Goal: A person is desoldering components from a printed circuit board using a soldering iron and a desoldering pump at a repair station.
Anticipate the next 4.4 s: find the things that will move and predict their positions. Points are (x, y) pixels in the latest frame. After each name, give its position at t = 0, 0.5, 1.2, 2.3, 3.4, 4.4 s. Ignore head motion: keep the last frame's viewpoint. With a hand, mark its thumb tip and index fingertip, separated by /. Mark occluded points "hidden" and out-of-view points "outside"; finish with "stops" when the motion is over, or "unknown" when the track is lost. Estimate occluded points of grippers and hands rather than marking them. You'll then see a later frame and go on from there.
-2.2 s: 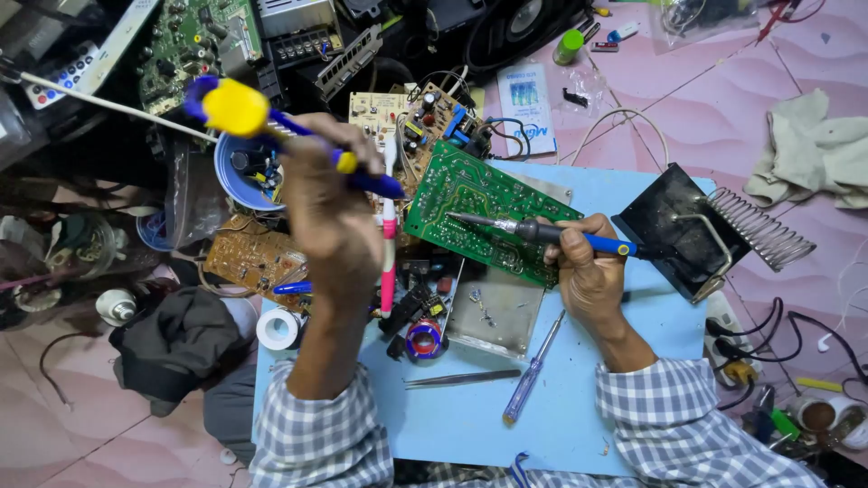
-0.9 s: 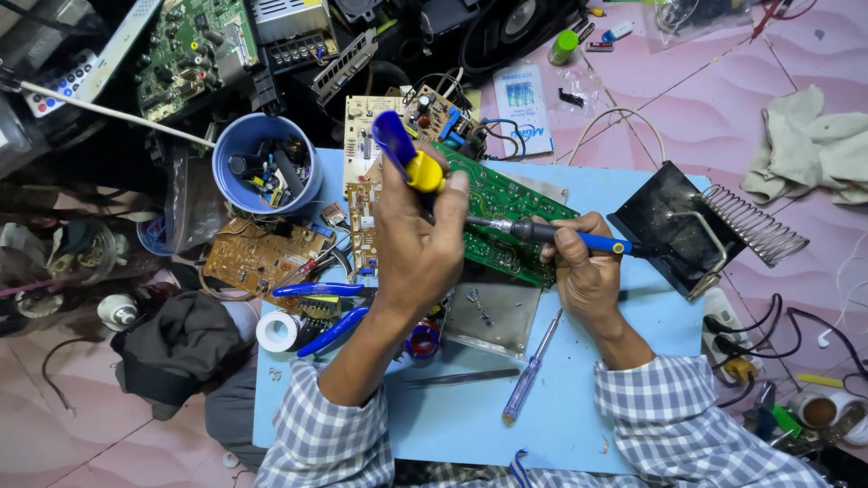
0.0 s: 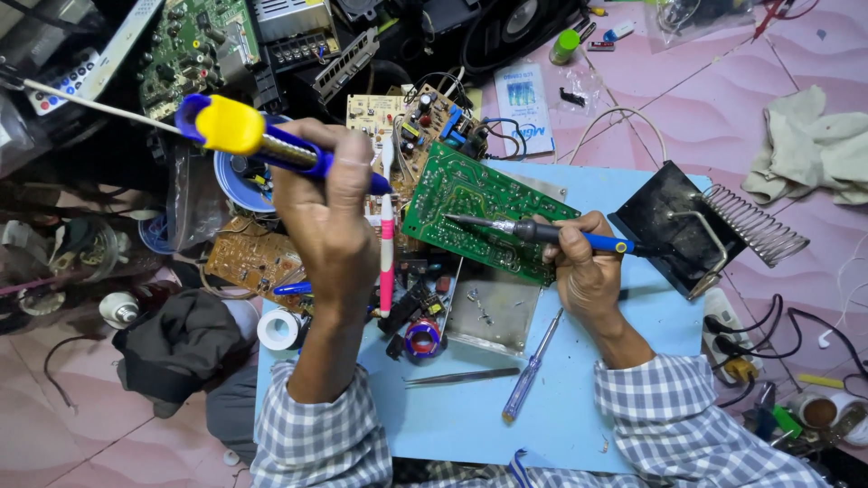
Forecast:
blue and yellow desoldering pump: (287, 148) (271, 151) (298, 137) (318, 136) (258, 139) (282, 135)
left hand: (355, 147)/(345, 137) (280, 147)/(318, 164) (348, 127)/(333, 125) (371, 127)/(349, 125) (306, 119)/(285, 120) (325, 127)/(300, 116)

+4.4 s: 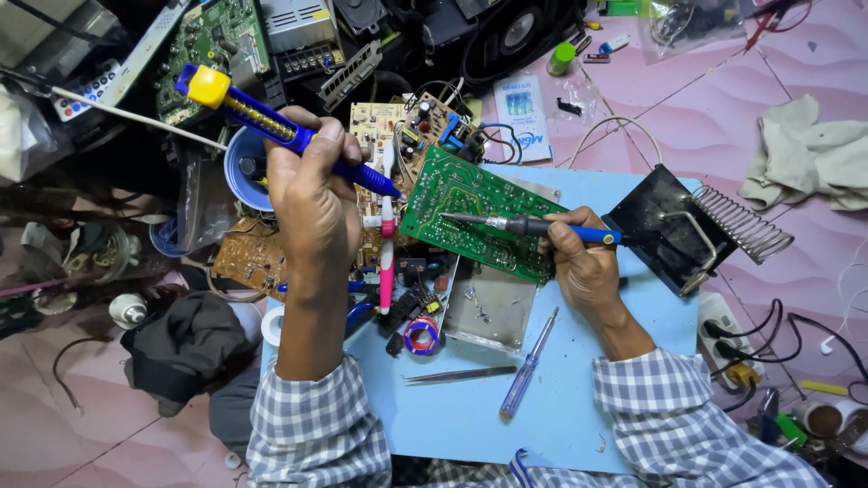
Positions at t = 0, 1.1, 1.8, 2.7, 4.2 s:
blue and yellow desoldering pump: (290, 136) (254, 144) (302, 139) (441, 176) (310, 124)
left hand: (330, 128)/(307, 119) (283, 135)/(289, 112) (350, 131)/(333, 112) (473, 183)/(465, 176) (362, 142)/(347, 133)

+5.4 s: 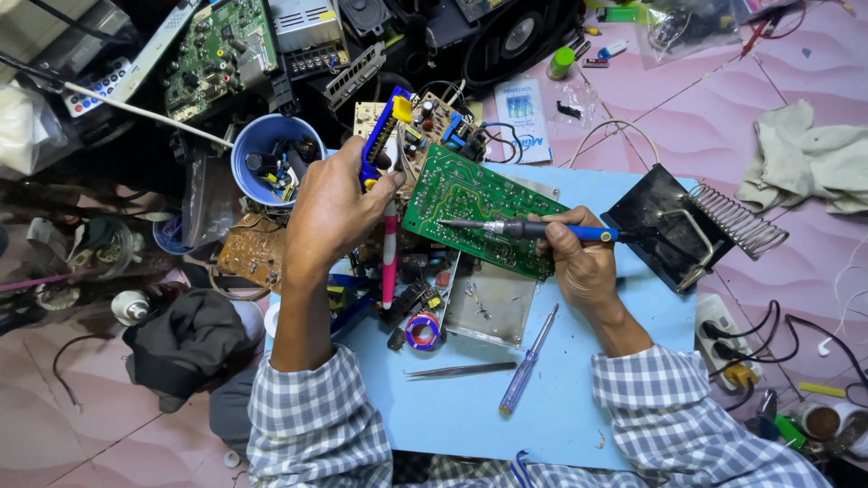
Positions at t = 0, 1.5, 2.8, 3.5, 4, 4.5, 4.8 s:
blue and yellow desoldering pump: (378, 146) (364, 135) (404, 254) (372, 191) (370, 194) (393, 155) (380, 171)
left hand: (394, 174)/(382, 168) (393, 164)/(377, 151) (397, 277)/(399, 252) (392, 213)/(393, 195) (387, 225)/(382, 214) (409, 187)/(400, 186) (390, 201)/(382, 200)

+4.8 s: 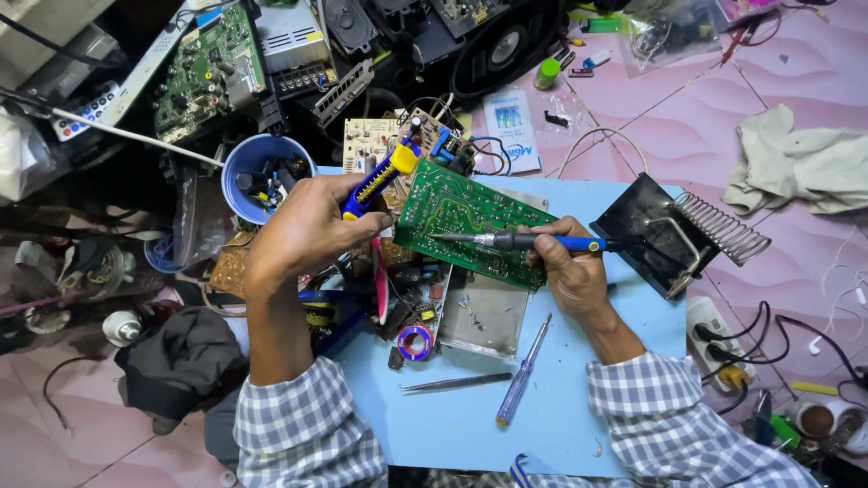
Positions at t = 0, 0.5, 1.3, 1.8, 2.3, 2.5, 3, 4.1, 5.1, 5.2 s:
blue and yellow desoldering pump: (370, 188) (400, 204) (411, 208) (414, 210) (385, 192) (371, 185) (309, 132) (325, 149) (372, 162) (378, 168)
left hand: (381, 218)/(373, 218) (399, 234)/(392, 226) (405, 238)/(398, 231) (408, 242)/(401, 231) (378, 227)/(366, 218) (372, 220)/(354, 210) (345, 143)/(338, 117) (378, 158)/(363, 145) (412, 171)/(402, 167) (414, 174)/(407, 165)

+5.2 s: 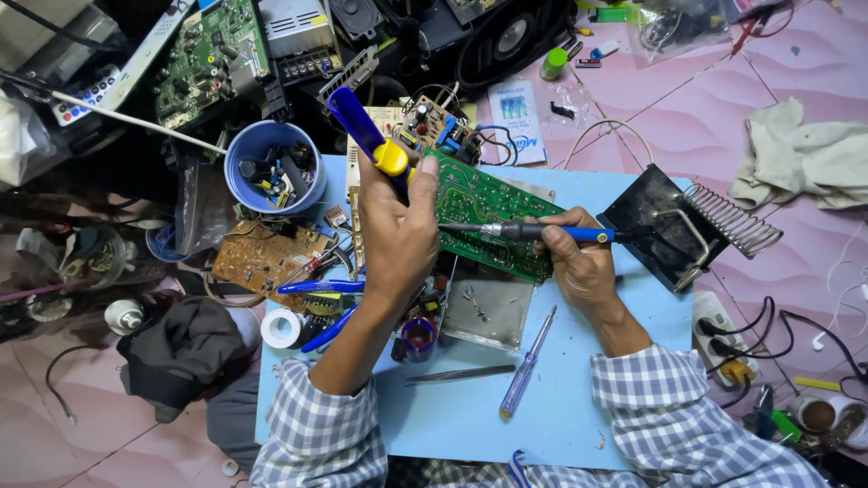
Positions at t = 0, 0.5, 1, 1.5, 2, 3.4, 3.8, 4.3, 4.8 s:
blue and yellow desoldering pump: (385, 155) (396, 160) (278, 140) (278, 151) (378, 147) (289, 143) (280, 155) (323, 142) (347, 145)
left hand: (422, 161)/(415, 153) (430, 167)/(420, 159) (240, 140)/(308, 133) (316, 149)/(317, 130) (424, 162)/(411, 151) (254, 140)/(320, 140) (307, 157)/(298, 154) (372, 141)/(357, 131) (397, 144)/(376, 137)

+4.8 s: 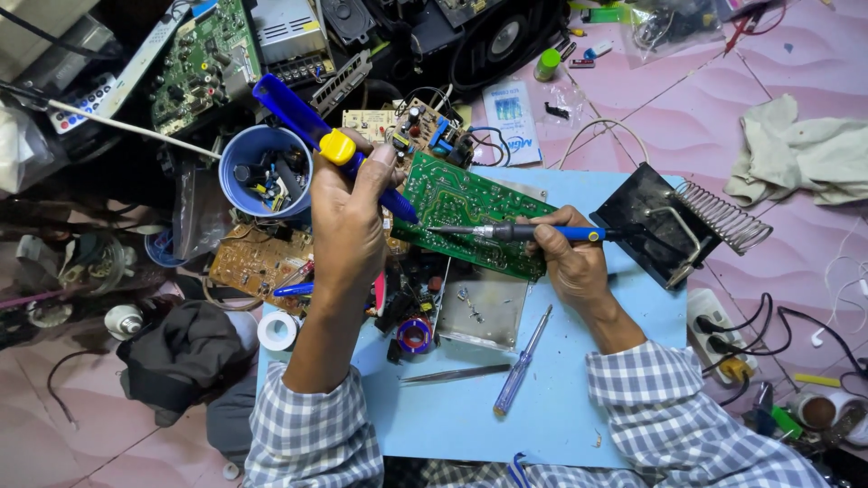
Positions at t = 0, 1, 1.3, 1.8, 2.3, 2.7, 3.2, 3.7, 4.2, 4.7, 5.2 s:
blue and yellow desoldering pump: (336, 149) (388, 159) (443, 178) (272, 150) (302, 150) (354, 155) (369, 158) (357, 153) (356, 153) (326, 148) (321, 145)
left hand: (385, 148)/(365, 141) (432, 173)/(419, 164) (461, 192)/(458, 189) (331, 145)/(316, 142) (364, 153)/(340, 145) (408, 172)/(390, 160) (414, 168)/(400, 160) (405, 161)/(392, 155) (405, 162)/(390, 158) (376, 148)/(360, 141) (369, 143)/(352, 136)

